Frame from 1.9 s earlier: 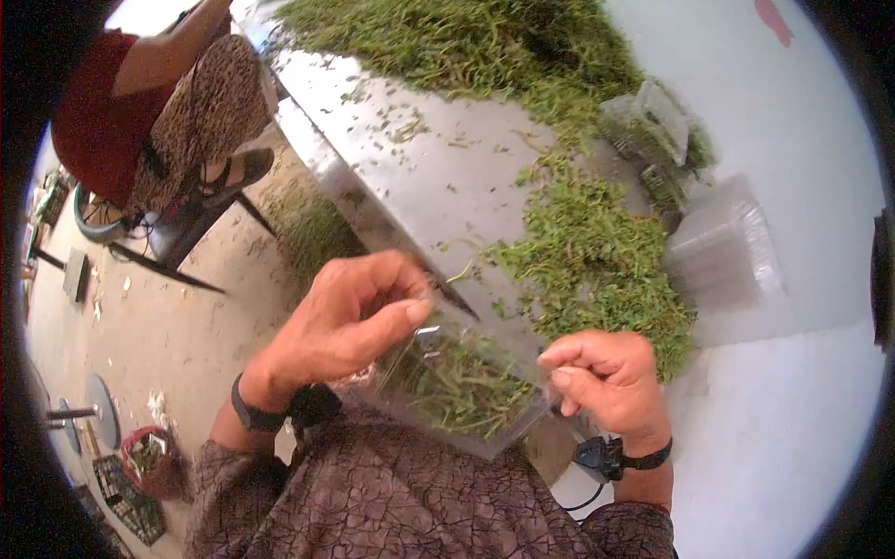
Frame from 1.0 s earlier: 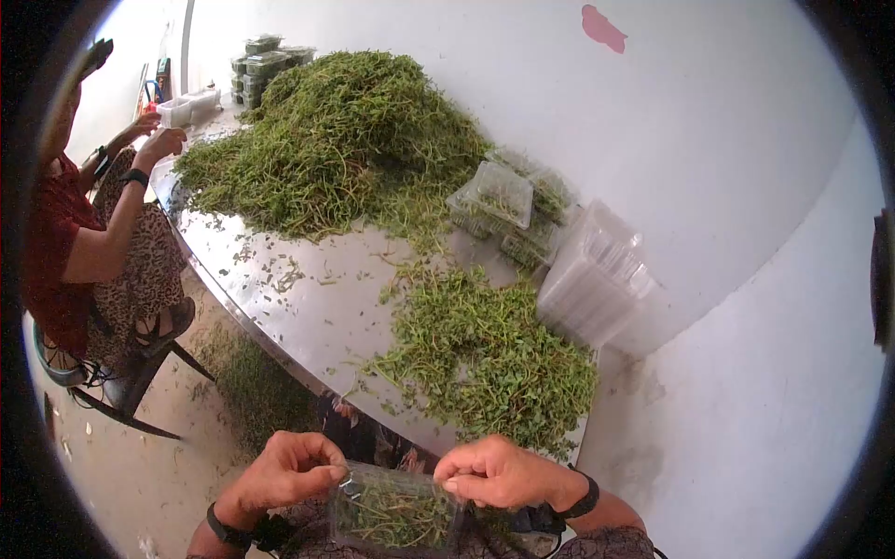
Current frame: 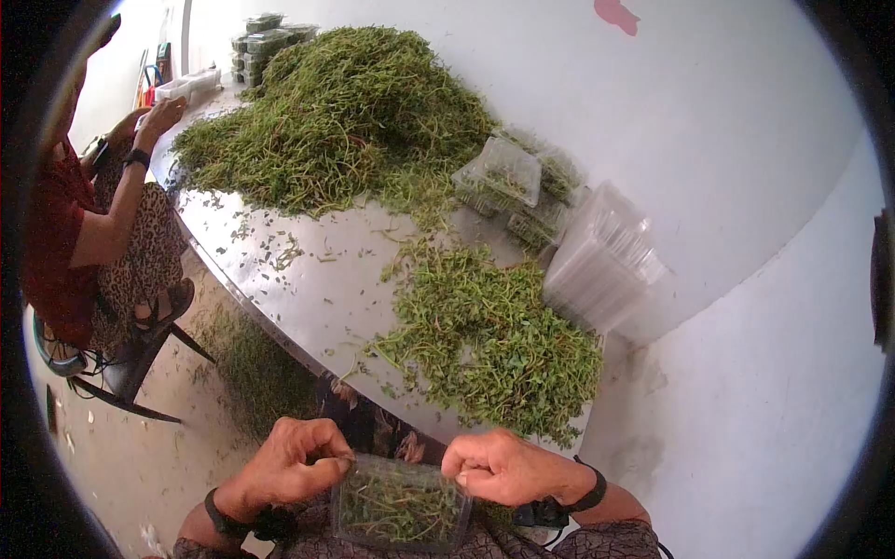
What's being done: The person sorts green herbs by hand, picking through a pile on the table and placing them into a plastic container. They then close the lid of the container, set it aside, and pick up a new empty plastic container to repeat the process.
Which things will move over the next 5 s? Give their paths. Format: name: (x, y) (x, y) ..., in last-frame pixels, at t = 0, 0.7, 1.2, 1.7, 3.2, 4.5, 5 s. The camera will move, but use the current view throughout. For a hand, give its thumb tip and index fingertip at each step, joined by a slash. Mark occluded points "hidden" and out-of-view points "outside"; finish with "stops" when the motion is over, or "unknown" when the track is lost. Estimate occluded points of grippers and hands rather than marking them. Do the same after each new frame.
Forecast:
clear plastic container filled with herbs: (400, 506) (385, 472) (378, 473) (378, 472) (420, 405) (434, 272) (515, 227)
left hand: (344, 466)/(340, 465) (355, 457)/(362, 441) (365, 459)/(360, 435) (363, 463)/(362, 452) (397, 426)/(379, 333) (362, 267)/(369, 247) (334, 303)/(330, 289)
right hand: (461, 478)/(449, 475) (411, 465)/(411, 441) (395, 454)/(396, 438) (402, 456)/(402, 443) (471, 343)/(470, 345) (496, 295)/(465, 297) (557, 255)/(532, 254)

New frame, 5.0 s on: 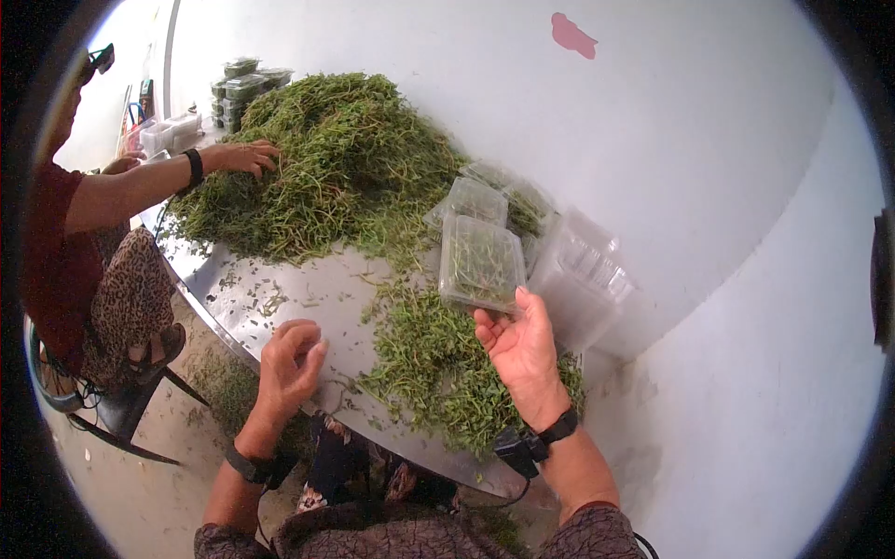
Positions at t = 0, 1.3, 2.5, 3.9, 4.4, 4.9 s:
clear plastic container filled with herbs: (481, 264) (447, 241) (478, 241) (333, 304) (333, 312) (340, 314)
left hand: (320, 346)/(315, 333) (317, 354)/(318, 339) (317, 353)/(318, 339) (311, 333)/(297, 303) (309, 339)/(296, 305) (314, 338)/(302, 302)
right hand: (521, 287)/(500, 288) (482, 256)/(467, 260) (502, 253)/(494, 262) (554, 279)/(595, 235) (574, 288)/(591, 255) (583, 284)/(609, 254)

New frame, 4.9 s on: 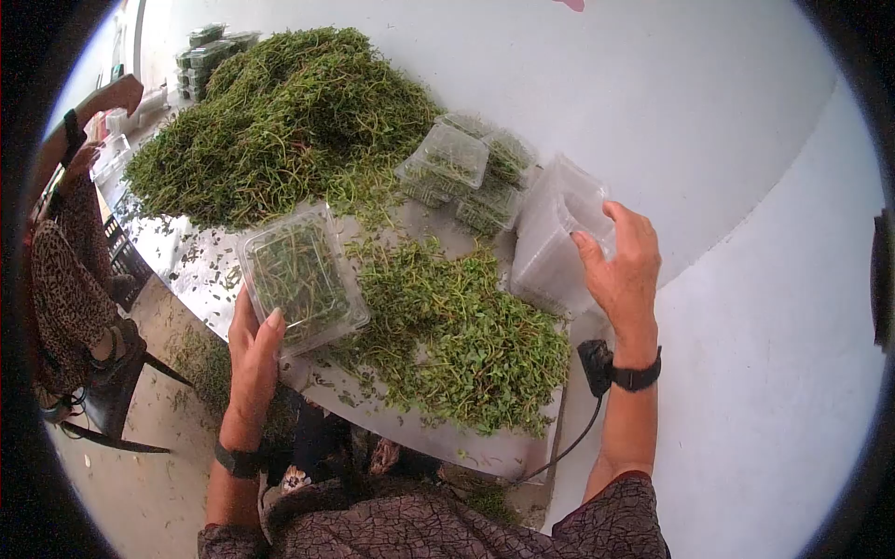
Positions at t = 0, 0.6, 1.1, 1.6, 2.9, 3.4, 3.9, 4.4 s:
clear plastic container filled with herbs: (302, 281) (357, 276) (519, 186) (518, 184) (499, 193) (503, 190) (497, 185) (499, 182)
left hand: (274, 310)/(263, 270) (319, 318)/(317, 266) (314, 325)/(311, 304) (313, 332)/(312, 316) (314, 333)/(314, 320) (317, 336)/(315, 321) stops
right hand: (572, 241)/(600, 208) (390, 304)/(388, 281) (528, 204)/(538, 211) (490, 197)/(540, 193) (512, 182)/(536, 191) (511, 191)/(527, 194) (498, 200)/(521, 197) (487, 204)/(503, 190)

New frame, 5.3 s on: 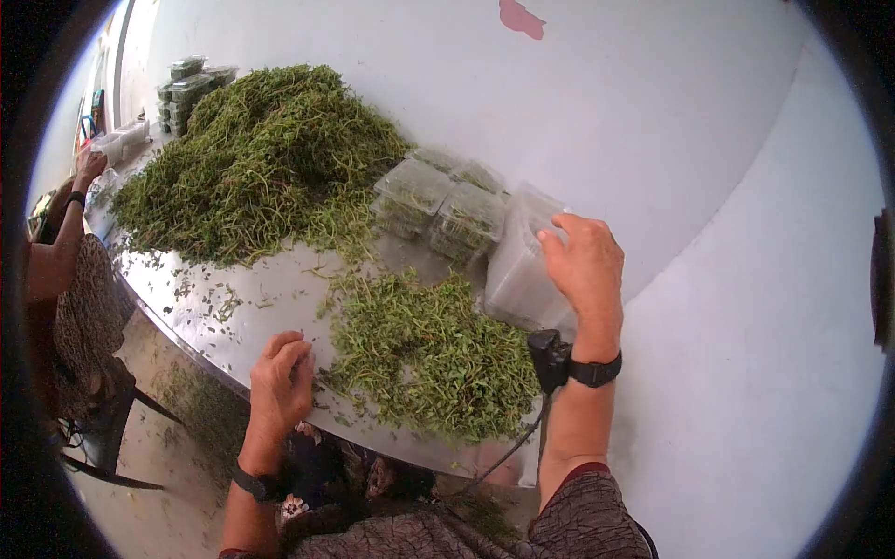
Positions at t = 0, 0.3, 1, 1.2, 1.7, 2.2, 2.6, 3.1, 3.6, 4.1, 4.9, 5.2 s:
empty clear plastic clamshell container: hidden hidden (543, 235) (543, 232) (492, 217) (265, 342) (276, 354) (281, 360) (287, 359) (285, 347) (273, 348) (274, 352)
empty clear plastic clamshell container: hidden hidden (546, 232) (545, 229) (496, 213) (276, 333) (286, 346) (292, 351) (292, 358) (434, 254) (549, 242) (539, 242)
left hand: (306, 358)/(305, 349) (304, 358)/(305, 348) (304, 358)/(304, 346) (304, 358)/(304, 347) (295, 367)/(303, 337) (223, 412)/(306, 332) (238, 412)/(312, 343) (264, 429)/(321, 350) (272, 435)/(316, 345) (243, 411)/(301, 336) (221, 401)/(278, 339) (221, 399)/(279, 341)
right hand: (545, 236)/(557, 220) (549, 259)/(549, 258) (560, 233)/(559, 230) (558, 237)/(559, 232) (514, 272)/(522, 265) (321, 445)/(311, 422) (334, 458)/(325, 436) (341, 447)/(341, 429) (362, 434)/(363, 412) (460, 407)/(478, 406) (560, 259)/(568, 258) (553, 264)/(560, 255)

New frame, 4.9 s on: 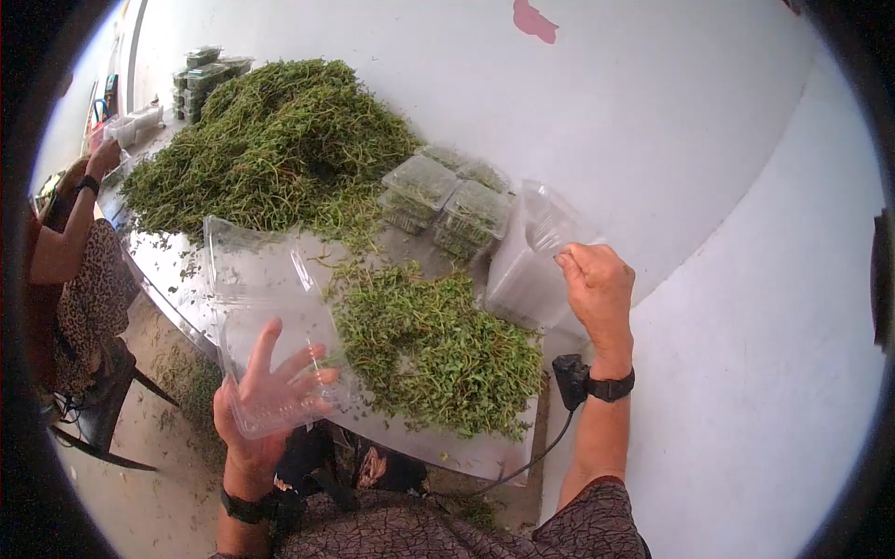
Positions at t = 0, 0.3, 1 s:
empty clear plastic clamshell container: (551, 240) (541, 240) (530, 244)
right hand: (561, 258)/(569, 257) (554, 263)/(562, 255) (563, 254)/(575, 224)

